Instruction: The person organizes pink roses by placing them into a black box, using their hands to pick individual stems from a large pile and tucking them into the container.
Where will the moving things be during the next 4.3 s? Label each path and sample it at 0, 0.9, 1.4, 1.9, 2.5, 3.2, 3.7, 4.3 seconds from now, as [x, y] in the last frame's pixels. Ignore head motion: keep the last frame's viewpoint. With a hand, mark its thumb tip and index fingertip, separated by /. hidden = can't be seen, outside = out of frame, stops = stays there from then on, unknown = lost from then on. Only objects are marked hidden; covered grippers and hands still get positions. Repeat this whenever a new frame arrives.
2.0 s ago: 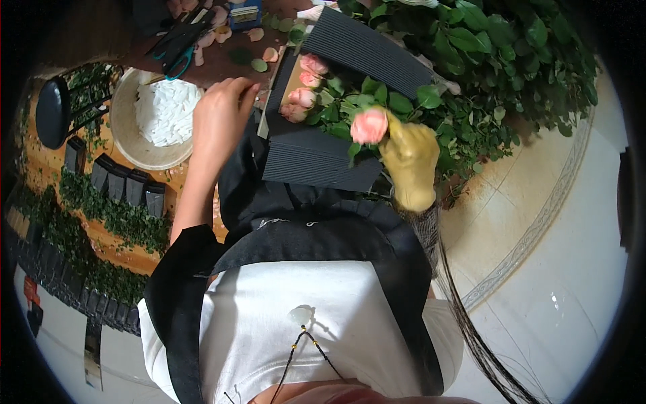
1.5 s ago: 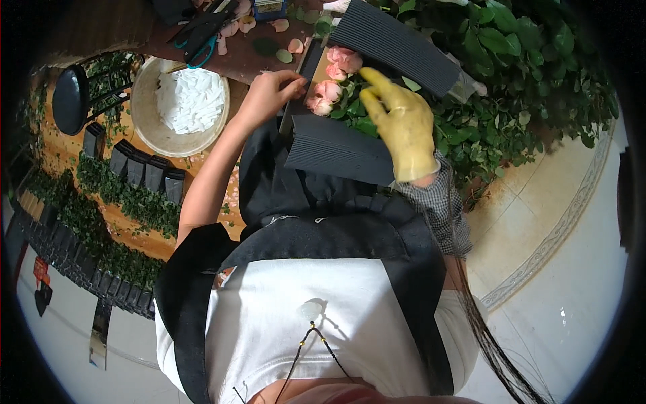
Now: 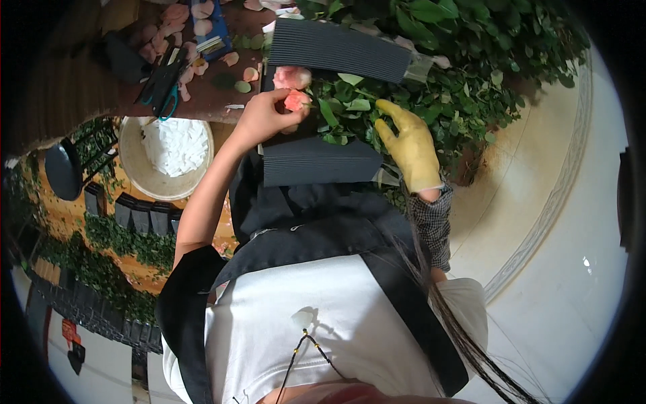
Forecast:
pink rose with leafy stem: hidden [450, 180] [397, 127] [343, 99] [352, 99] [346, 94] [352, 97] [348, 93]
left hand: [306, 113]/[300, 105] [295, 100]/[301, 85] [293, 106]/[303, 91] [293, 104]/[302, 94] [282, 114]/[288, 104] [269, 115]/[268, 114] [281, 127]/[280, 119] [286, 126]/[288, 107]
right hand: [379, 123]/[383, 104] [453, 173]/[470, 160] [445, 140]/[444, 119] [368, 98]/[367, 96] [383, 111]/[388, 91] [302, 117]/[312, 107] [300, 119]/[305, 108] [310, 94]/[308, 86]

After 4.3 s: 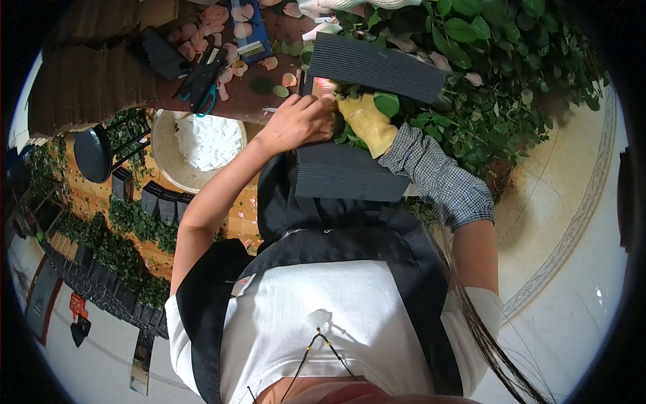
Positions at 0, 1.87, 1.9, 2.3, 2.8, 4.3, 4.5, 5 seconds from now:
pink rose with leafy stem: [384, 105] [375, 99] [375, 99] [376, 98] [373, 141] [373, 141] hidden hidden
black corrugated wrapping sheet: hidden hidden hidden hidden hidden outside [465, 32] [402, 17]
left hand: [322, 133]/[325, 115] [323, 104]/[311, 85] [320, 103]/[308, 85] [328, 108]/[331, 113] [335, 114]/[330, 103] [345, 113]/[336, 106] [324, 91]/[330, 96] [313, 108]/[292, 118]
right hand: [347, 104]/[344, 95] [332, 115]/[327, 77] [329, 116]/[326, 76] [337, 116]/[335, 80] [353, 109]/[349, 71] [534, 54]/[524, 44] [434, 109]/[435, 103] [359, 129]/[354, 97]

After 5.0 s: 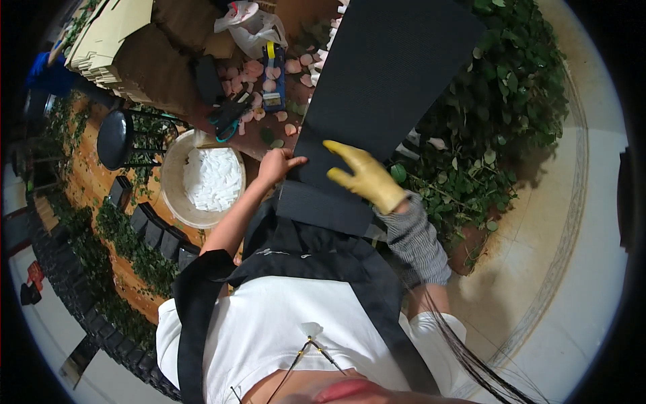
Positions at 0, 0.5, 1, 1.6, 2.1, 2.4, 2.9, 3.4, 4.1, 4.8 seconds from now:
black corrugated wrapping sheet: [378, 91] [372, 91] [352, 127] [344, 126] stops
black smartphone: [208, 79] [208, 79] [208, 79] [208, 79] [209, 77] [204, 86] [190, 103] stops
brown cardboard strip: hidden hidden hidden hidden hidden hidden hidden hidden [242, 130] [319, 159]
left hand: [306, 160]/[288, 166] [336, 149]/[344, 121] [359, 136]/[352, 120] [241, 50]/[225, 46] [229, 85]/[200, 88] [224, 86]/[195, 94] [208, 94]/[179, 116] [145, 13]/[127, 10] [244, 143]/[245, 105] [313, 153]/[303, 151]
right hand: [336, 172]/[336, 148] [322, 165]/[320, 148] [325, 165]/[320, 140] [330, 175]/[326, 142] [331, 175]/[326, 140] [332, 174]/[327, 140] [334, 173]/[329, 139] [331, 173]/[327, 140] [326, 171]/[321, 140] [328, 173]/[326, 144]

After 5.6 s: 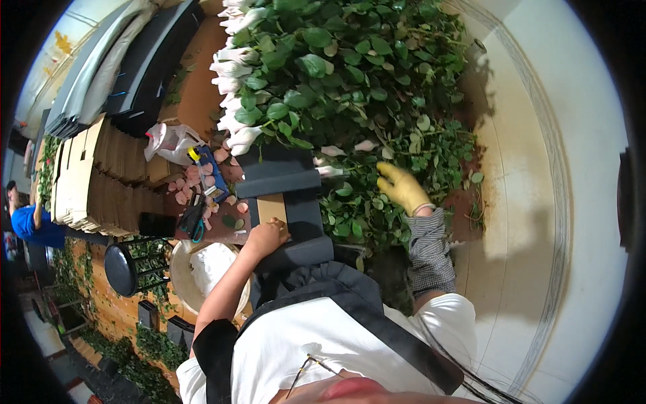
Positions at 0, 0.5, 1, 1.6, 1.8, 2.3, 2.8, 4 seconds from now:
right hand: [376, 178]/[377, 161] [344, 36]/[345, 20] [368, 0]/outside [348, 104]/[349, 79] [335, 94]/[335, 66] [346, 67]/[342, 54] [324, 117]/[324, 97] [345, 53]/[334, 36]

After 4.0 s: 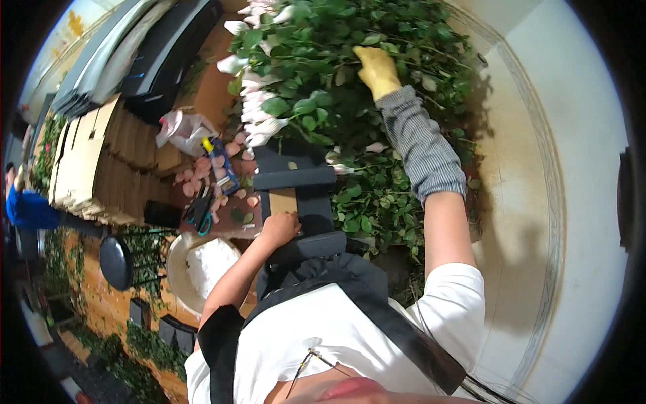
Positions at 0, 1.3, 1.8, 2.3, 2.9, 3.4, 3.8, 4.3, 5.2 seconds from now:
rose with white net sleeve: [338, 66] [351, 221] stops
rose with white net sleeve: [343, 43] [364, 163] [351, 206] [355, 212] [347, 209] [346, 212] [352, 215] stops
rose with white net sleeve: hidden hidden hidden hidden [369, 26] [369, 26] [369, 26] [379, 19] [443, 112]
left hand: [300, 225]/[294, 219] [287, 229]/[292, 212] [283, 231]/[285, 219] [282, 227]/[285, 210] [281, 232]/[282, 224] [281, 231]/[282, 211] [287, 224]/[281, 212] stops
right hand: [365, 60]/[356, 43] [378, 191]/[375, 176] [350, 212]/[346, 209] [367, 218]/[362, 208] [349, 216]/[346, 217] [343, 216]/[342, 209] [364, 159]/[360, 140] [389, 28]/[390, 26] [486, 158]/[493, 151]

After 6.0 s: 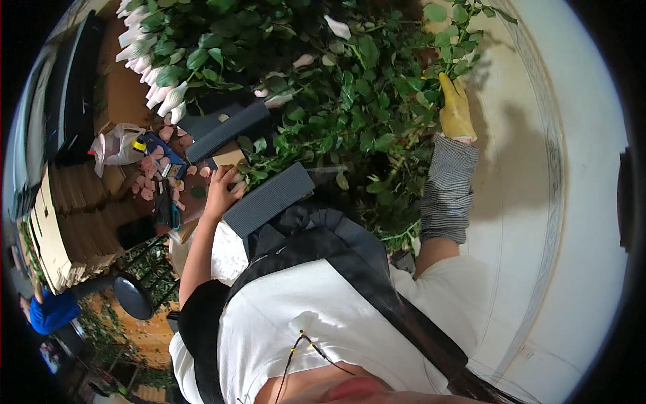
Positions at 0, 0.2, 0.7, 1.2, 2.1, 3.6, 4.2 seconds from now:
rose with white net sleeve: [389, 81] [394, 87] [372, 91] [418, 75] outside hidden hidden
right hand: [446, 94]/[444, 71] [462, 108]/[461, 103] [387, 130]/[397, 120] [462, 132]/[459, 108] outside outside unknown

